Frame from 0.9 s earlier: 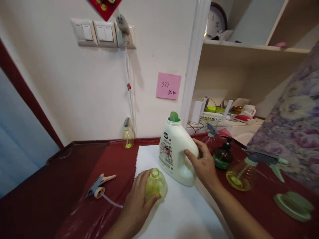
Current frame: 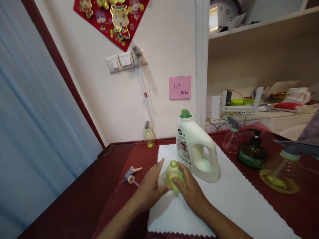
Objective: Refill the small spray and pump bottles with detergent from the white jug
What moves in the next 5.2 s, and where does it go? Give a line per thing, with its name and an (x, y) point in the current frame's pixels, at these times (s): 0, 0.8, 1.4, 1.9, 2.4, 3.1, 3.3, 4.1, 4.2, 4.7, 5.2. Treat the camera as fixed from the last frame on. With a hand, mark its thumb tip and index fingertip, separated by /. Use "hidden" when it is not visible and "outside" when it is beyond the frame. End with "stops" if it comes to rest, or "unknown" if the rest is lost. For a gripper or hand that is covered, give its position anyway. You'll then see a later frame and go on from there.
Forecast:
grey and pink spray head with tube: (130, 175) (133, 176) (136, 170) (142, 135) (151, 123) (174, 148) (174, 149) (173, 149) (171, 148) (173, 152) (175, 153)
left hand: (168, 184)/(163, 160) (135, 174)/(134, 169) (140, 175)/(141, 168) (149, 145)/(143, 134) (156, 133)/(154, 122) (175, 160)/(177, 151) (173, 158)/(172, 151) (176, 157)/(168, 146) (175, 156)/(167, 146) (179, 161)/(171, 151) (179, 162)/(172, 151)

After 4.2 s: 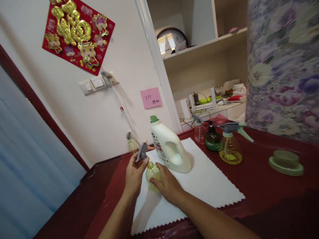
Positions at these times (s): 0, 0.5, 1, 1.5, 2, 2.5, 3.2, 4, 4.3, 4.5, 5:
round yellow spray bottle: (154, 177) (154, 177) (156, 178) (154, 180) (154, 183) (153, 185) (152, 185) (151, 182) stops
grey and pink spray head with tube: (143, 152) (145, 155) (147, 156) (147, 157) (146, 162) stops
left hand: (148, 158)/(142, 151) (151, 162)/(146, 155) (152, 162)/(148, 156) (151, 164)/(148, 157) (149, 165)/(148, 158) (153, 165)/(147, 164) (150, 166)/(151, 164) (148, 165)/(151, 162) (151, 162)/(149, 162) (151, 163)/(149, 165) (150, 165)/(151, 165)
right hand: (152, 179)/(155, 163) (152, 178)/(156, 162) (153, 179)/(156, 163) (155, 174)/(157, 159) (146, 160)/(143, 158) (146, 162)/(150, 160) (147, 162)/(150, 162) (145, 162)/(148, 158) stops

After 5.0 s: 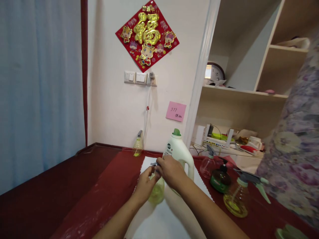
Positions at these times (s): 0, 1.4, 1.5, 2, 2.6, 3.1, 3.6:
round yellow spray bottle: (157, 189) (157, 185) (157, 185) (156, 186) (179, 199) (247, 222) (250, 221)
grey and pink spray head with tube: (156, 165) (156, 167) (156, 166) (156, 160) (192, 176) (266, 202) (268, 199)
left hand: (160, 172)/(159, 172) (162, 196)/(160, 173) (160, 196)/(159, 173) (162, 188)/(153, 164) (175, 211)/(168, 171) (174, 197)/(174, 188) (175, 196)/(174, 191)
right hand: (156, 167)/(160, 165) (157, 167)/(158, 167) (156, 166)/(155, 161) (168, 184)/(169, 178) (176, 205)/(179, 184) (244, 218)/(249, 202) (247, 221)/(254, 206)

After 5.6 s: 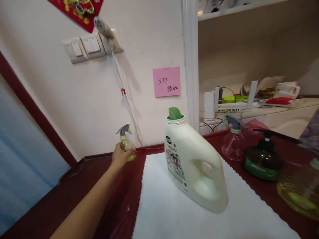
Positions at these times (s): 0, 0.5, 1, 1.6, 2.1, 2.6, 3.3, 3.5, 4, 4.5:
white detergent jug with green spout: (193, 163) (193, 163) (193, 163) (193, 163) (193, 163) (193, 163) (193, 163) (193, 163) (193, 163) (189, 178)
ribbed yellow spray bottle: hidden (126, 227) outside outside outside outside (149, 226) (148, 219) (149, 211) (149, 211)
grey and green spray head with tube: hidden (113, 162) outside hidden (104, 197) (107, 211) (109, 213) stops

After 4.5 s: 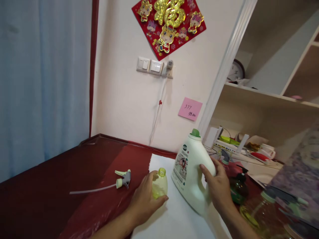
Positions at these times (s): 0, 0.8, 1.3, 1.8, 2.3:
white detergent jug with green spout: (193, 173) (226, 209) (222, 204) (220, 198) (219, 196)
right hand: (202, 162)/(208, 157) (226, 206)/(217, 180) (215, 202)/(205, 177) (211, 193)/(201, 171) (212, 187)/(200, 171)

